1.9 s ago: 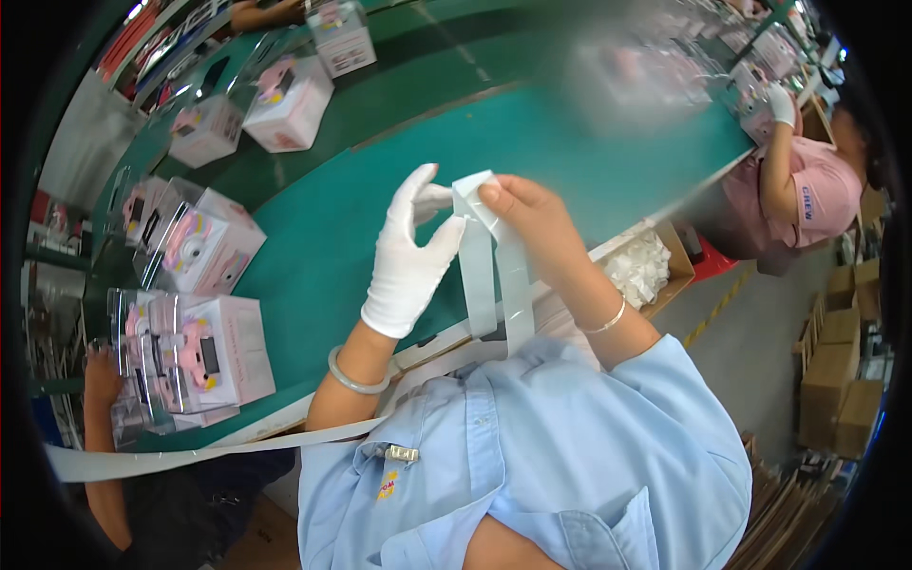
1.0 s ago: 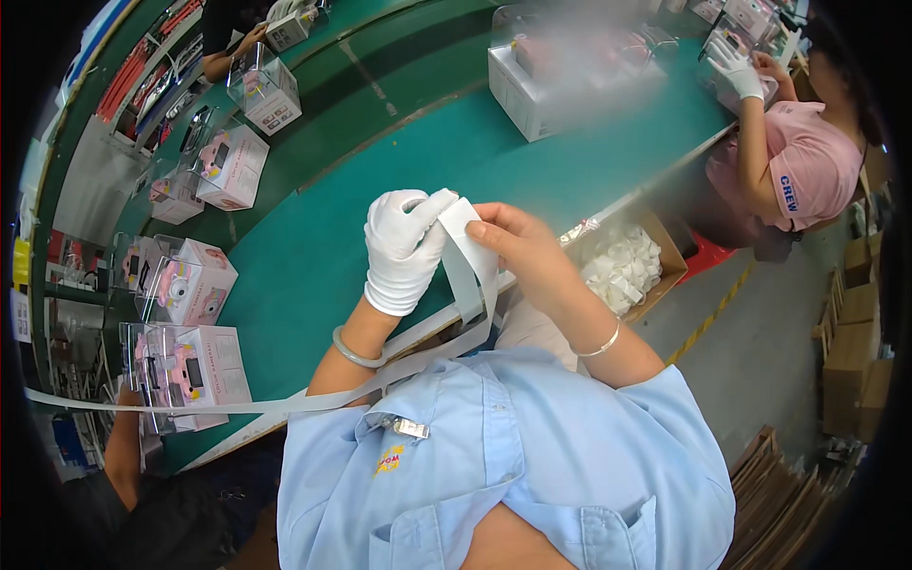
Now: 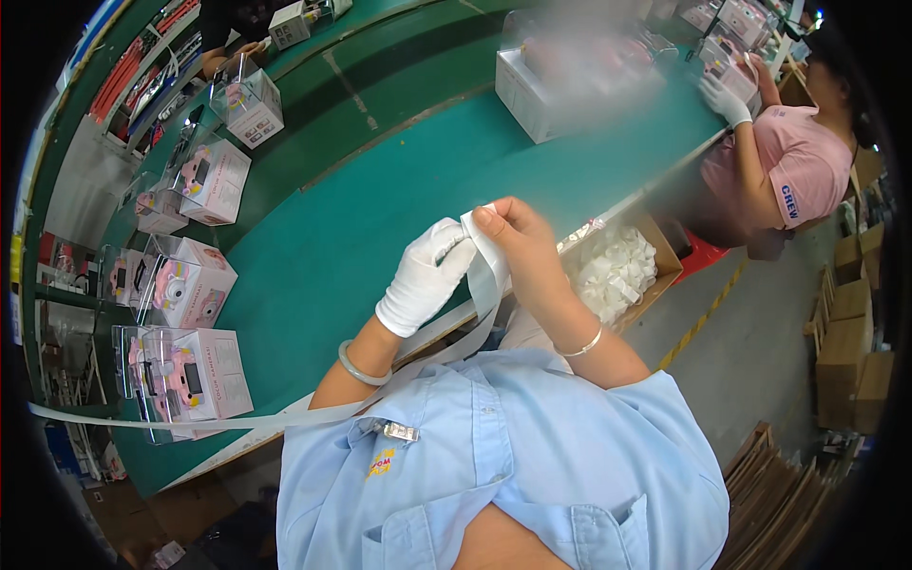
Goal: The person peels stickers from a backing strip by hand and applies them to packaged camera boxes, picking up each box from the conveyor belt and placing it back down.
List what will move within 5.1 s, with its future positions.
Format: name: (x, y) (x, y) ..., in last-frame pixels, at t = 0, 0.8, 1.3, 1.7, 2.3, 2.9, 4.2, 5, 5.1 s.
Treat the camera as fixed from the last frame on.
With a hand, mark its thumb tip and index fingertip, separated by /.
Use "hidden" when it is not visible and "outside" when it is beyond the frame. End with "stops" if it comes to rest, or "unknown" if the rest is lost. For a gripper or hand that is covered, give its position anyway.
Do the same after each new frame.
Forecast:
white sticker backing strip: (482, 249) (577, 191) (580, 157) (543, 136) (522, 226) (513, 219) (570, 191) (538, 169) (534, 173)
pink camera box with clear lid: (546, 83) (546, 83) (524, 115) (454, 180) (467, 164) (476, 161) (503, 166) (323, 97) (323, 97)
left hand: (474, 244)/(474, 239) (451, 13)/(479, 27) (487, 55)/(514, 63) (403, 159)/(431, 165) (459, 221)/(470, 188) (490, 210)/(494, 189) (456, 122)/(439, 123) (402, 121)/(397, 95) (475, 165)/(474, 129)
right hand: (480, 209)/(477, 219) (592, 166)/(585, 167) (592, 143)/(586, 139) (554, 109)/(543, 112) (521, 204)/(515, 209) (511, 198)/(508, 207) (578, 169)/(571, 171) (539, 152)/(532, 160) (535, 154)/(528, 164)

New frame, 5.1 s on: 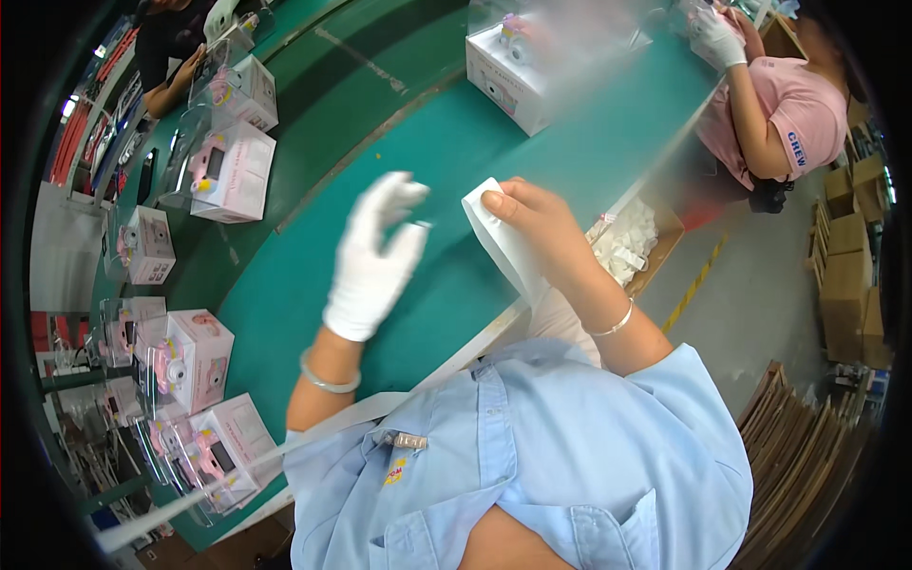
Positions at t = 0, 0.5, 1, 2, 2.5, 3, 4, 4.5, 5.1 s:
white sticker backing strip: (489, 221) (499, 261) (501, 278) (513, 308) (511, 333) (508, 282) (643, 238) (659, 233) (618, 207)
pink camera box with clear lid: (516, 68) (516, 68) (516, 68) (516, 68) (516, 68) (516, 68) (523, 28) (603, 14) (603, 14)
left hand: (409, 225)/(396, 173) (470, 237)/(471, 210) (465, 279)/(455, 221) (495, 284)/(497, 270) (499, 318)/(499, 306) (501, 275)/(498, 273) (515, 157)/(518, 138) (371, 39)/(333, 19) (494, 121)/(406, 30)
right hand: (487, 195)/(480, 203) (519, 247)/(510, 245) (527, 283)/(512, 270) (516, 292)/(510, 271) (516, 308)/(515, 304) (526, 270)/(516, 277) (658, 223)/(647, 217) (671, 220)/(662, 212) (639, 193)/(627, 190)

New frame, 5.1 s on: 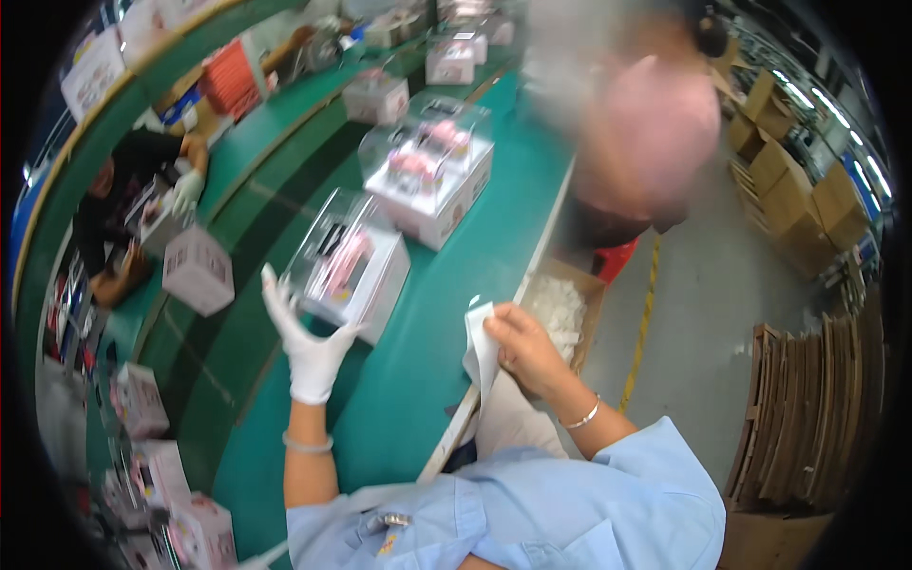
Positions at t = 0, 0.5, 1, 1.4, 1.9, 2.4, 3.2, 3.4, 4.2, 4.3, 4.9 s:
white sticker backing strip: (480, 339) (476, 373) (438, 431) (412, 442) (415, 447) (442, 464) (443, 390) (429, 400) (494, 390) (497, 389) (524, 374)
pink camera box with clear lid: (346, 268) (349, 361) (340, 437) (338, 438) (342, 421) (341, 405) (261, 315) (206, 327) (166, 359) stops
pink camera box with clear lid: (420, 185) (420, 185) (420, 185) (420, 185) (420, 185) (420, 185) (420, 185) (420, 185) (420, 185) (377, 205) (353, 224)
left hand: (358, 319)/(269, 270) (283, 350)/(276, 337) (375, 452)/(366, 428) (361, 469)/(361, 459) (386, 456)/(373, 441) (393, 439)/(368, 436) (213, 342)/(169, 339) (170, 335)/(148, 335) (467, 256)/(461, 241) (463, 256)/(459, 241) (392, 258)/(306, 248)
right hand: (492, 319)/(483, 321) (481, 362)/(472, 363) (436, 419)/(429, 417) (409, 431)/(405, 430) (400, 433)/(405, 433) (437, 447)/(442, 447) (434, 365)/(433, 366) (426, 383)/(422, 380) (493, 373)/(483, 377) (497, 372)/(487, 375) (523, 354)/(516, 356)

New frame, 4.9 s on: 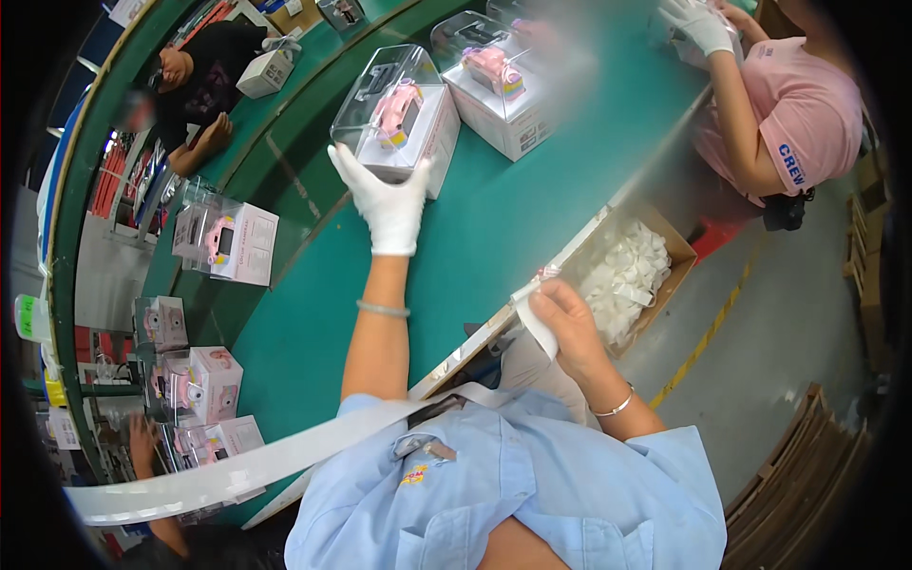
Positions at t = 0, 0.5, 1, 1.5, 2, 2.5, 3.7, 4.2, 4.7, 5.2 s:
white sticker backing strip: (533, 316) (486, 297) (407, 348) (405, 351) (419, 351) (410, 348) (403, 326) (385, 307) (383, 305) (394, 307)
pink camera box with clear lid: (399, 125) (356, 246) (334, 263) (334, 263) (334, 263) (334, 263) (334, 263) (326, 262) stops
left hand: (428, 162)/(341, 144) (301, 255)/(307, 242) (392, 339)/(384, 314) (390, 333)/(383, 320) (417, 346)/(419, 331) (405, 346)/(408, 329) (383, 344)/(387, 340) (346, 320)/(339, 296) (348, 308)/(346, 291) (361, 284)/(345, 280)
right hand: (537, 295)/(532, 294) (488, 281)/(480, 283) (404, 337)/(406, 317) (401, 343)/(400, 342) (404, 333)/(411, 327) (398, 338)/(396, 322) (400, 303)/(401, 299) (373, 290)/(379, 291) (369, 289)/(378, 295) (377, 297)/(392, 305)

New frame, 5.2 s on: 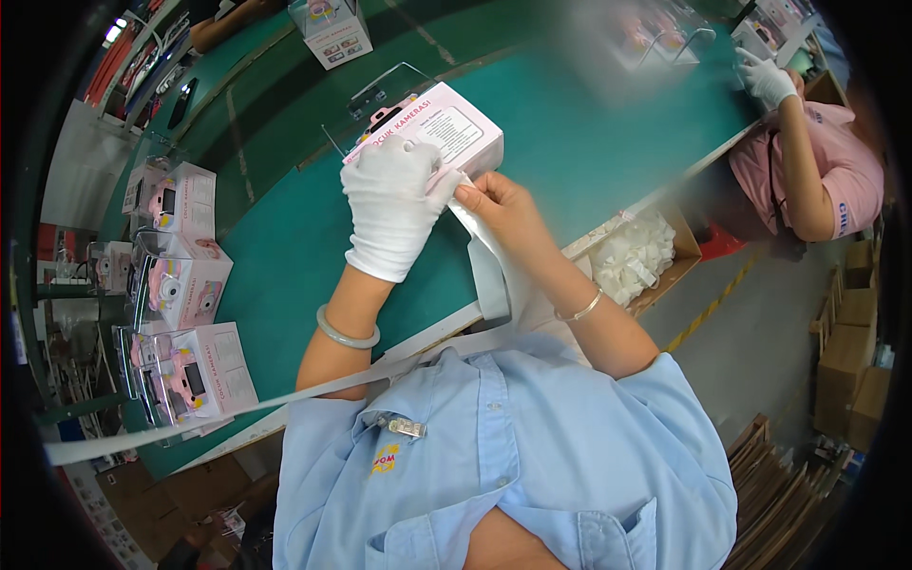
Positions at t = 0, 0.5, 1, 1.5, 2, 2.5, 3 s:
white sticker backing strip: (472, 214) (493, 229) (459, 206) (500, 176) (500, 230) (536, 236) (577, 235)
pink camera box with clear lid: (418, 138) (411, 149) (377, 109) (221, 131) stops
left hand: (451, 175)/(433, 166) (317, 116)/(300, 113) (321, 92)/(299, 83) (217, 131)/(185, 127) (473, 213)/(487, 183) (514, 222)/(520, 206) (561, 234)/(571, 212)
right hand: (457, 197)/(467, 211) (485, 210)/(488, 220) (455, 190)/(456, 197) (501, 160)/(492, 172) (516, 213)/(507, 209) (539, 224)/(526, 215) (577, 209)/(571, 200)

